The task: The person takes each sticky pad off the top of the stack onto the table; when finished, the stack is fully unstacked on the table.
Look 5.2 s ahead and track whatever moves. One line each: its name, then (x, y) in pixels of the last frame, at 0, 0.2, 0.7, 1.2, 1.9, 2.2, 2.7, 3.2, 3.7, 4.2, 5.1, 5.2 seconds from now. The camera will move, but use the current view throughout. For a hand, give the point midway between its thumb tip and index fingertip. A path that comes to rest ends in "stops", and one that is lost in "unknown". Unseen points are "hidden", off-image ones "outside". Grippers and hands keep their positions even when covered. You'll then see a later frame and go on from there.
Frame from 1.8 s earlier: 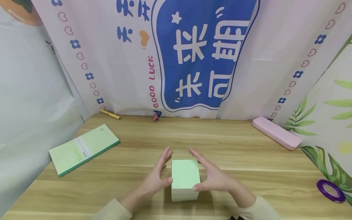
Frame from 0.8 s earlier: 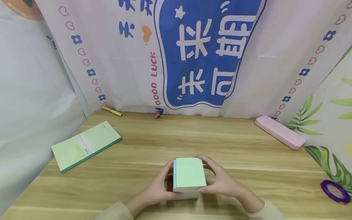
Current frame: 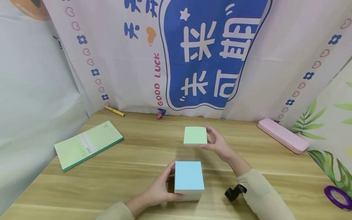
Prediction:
green sticky pad: (195, 136) (189, 131) (181, 131) stops
blue sticky pad: (189, 176) (189, 176) (189, 176) (189, 176) (189, 176) (189, 176) (189, 176) (190, 176) (195, 175) (195, 175) (206, 139) (206, 134)
right hand: (197, 135) (190, 130) (182, 128) (181, 128) (188, 135) (194, 148) (193, 170) (193, 176) (198, 173) (197, 173) (208, 138) (209, 134)

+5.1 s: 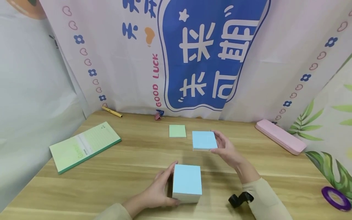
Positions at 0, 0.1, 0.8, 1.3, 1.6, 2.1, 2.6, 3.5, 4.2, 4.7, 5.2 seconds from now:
blue sticky pad: (205, 140) (205, 135) (201, 131) stops
blue sticky pad: (187, 180) (187, 180) (187, 180) (187, 180) (187, 180) (187, 180) (187, 180) (188, 179) (204, 152) (222, 125) (224, 126)
right hand: (207, 139) (207, 135) (202, 129) (200, 129) (201, 131) (200, 142) (194, 163) (190, 180) (204, 154) (219, 129) (220, 128)

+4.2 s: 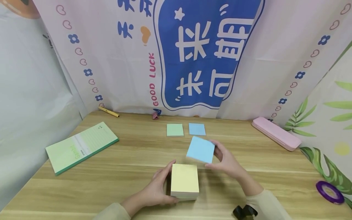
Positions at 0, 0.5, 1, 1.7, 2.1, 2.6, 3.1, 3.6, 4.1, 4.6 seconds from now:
blue sticky pad: (201, 150) (219, 123) (221, 124) (221, 130) stops
yellow sticky pad: (185, 178) (185, 178) (185, 178) (185, 178) (185, 178) (185, 178) (185, 178) (184, 179) (191, 177) (201, 156)
right hand: (201, 152) (216, 127) (217, 126) (219, 130) (224, 127) (219, 125) (192, 159) (184, 178) (191, 176) (203, 157)

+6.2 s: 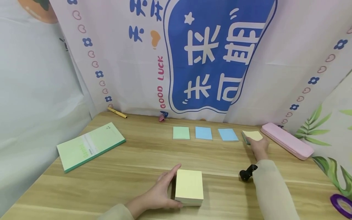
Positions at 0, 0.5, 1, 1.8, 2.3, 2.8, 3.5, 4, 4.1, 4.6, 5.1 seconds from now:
yellow sticky pad: (189, 185) (189, 185) (189, 185) (189, 185) (190, 184) (193, 184) (197, 154) (185, 152) stops
right hand: (250, 135) (250, 138) (240, 130) (196, 167) (189, 181) (194, 183) (198, 153) (185, 149) (184, 149) (185, 151) (192, 154)

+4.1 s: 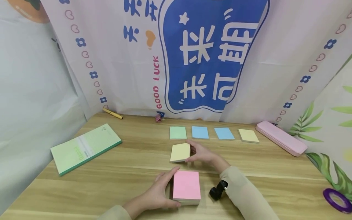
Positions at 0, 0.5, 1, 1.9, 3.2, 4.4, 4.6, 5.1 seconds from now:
pink sticky pad: (186, 185) (186, 185) (186, 185) (187, 185) (208, 152) stops
right hand: (181, 149) (182, 151) (189, 154) (188, 184) (207, 150) (206, 149) (202, 155) (191, 177)

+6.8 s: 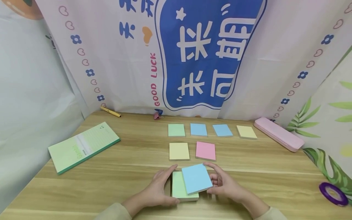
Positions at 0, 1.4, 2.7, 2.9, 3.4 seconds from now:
blue sticky pad: (197, 179) (197, 176) (232, 151) stops
right hand: (201, 176) (197, 172) (234, 149) stops

